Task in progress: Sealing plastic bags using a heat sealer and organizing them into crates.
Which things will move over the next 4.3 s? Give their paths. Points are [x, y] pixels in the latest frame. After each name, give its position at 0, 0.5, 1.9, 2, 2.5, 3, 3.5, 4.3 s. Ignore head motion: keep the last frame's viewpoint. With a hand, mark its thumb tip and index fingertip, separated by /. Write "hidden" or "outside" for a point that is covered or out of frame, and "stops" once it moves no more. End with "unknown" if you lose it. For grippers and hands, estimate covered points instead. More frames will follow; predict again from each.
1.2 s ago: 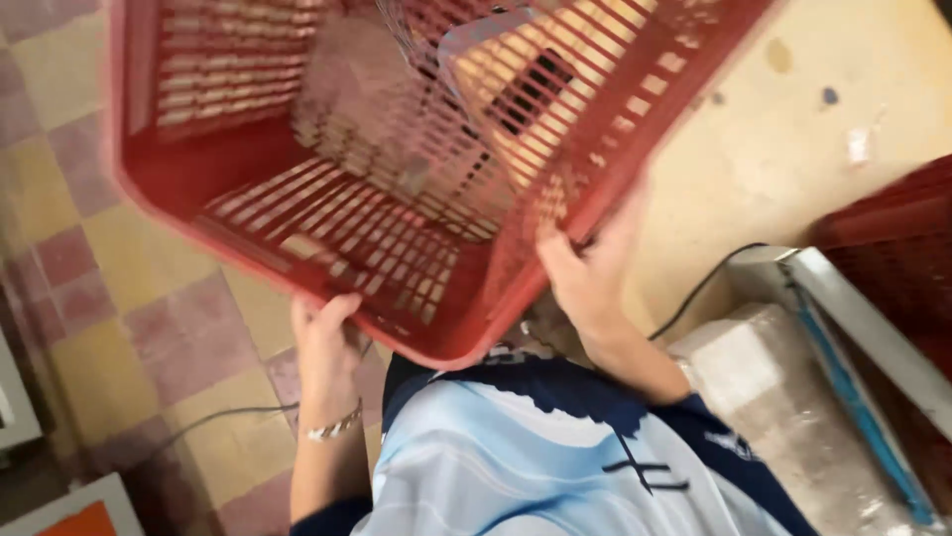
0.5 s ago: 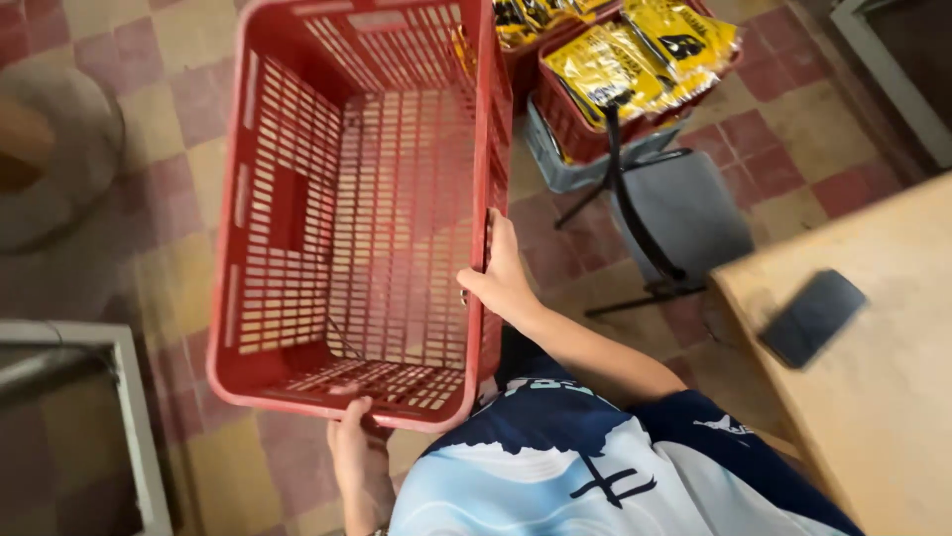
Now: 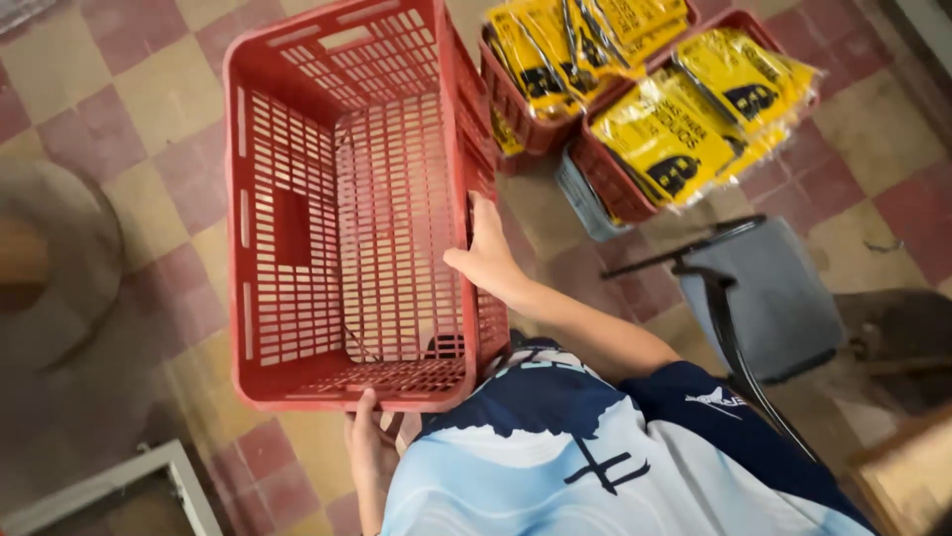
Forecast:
empty red plastic crate: [369, 216] [360, 223] [366, 230] [345, 214] [319, 113] [377, 58] [410, 38] outside
left hand: [369, 391]/[360, 383] [357, 387]/[360, 377] [398, 303]/[367, 286] [389, 252]/[354, 241] [342, 108]/[302, 107] [413, 39]/[387, 43] [456, 13]/[431, 31] outside
right hand: [450, 253]/[462, 195] [458, 244]/[469, 189] [479, 193]/[496, 156] [499, 172]/[509, 153] [549, 177]/[550, 170] [582, 286]/[585, 286] [559, 289]/[556, 294] [558, 266]/[556, 268]

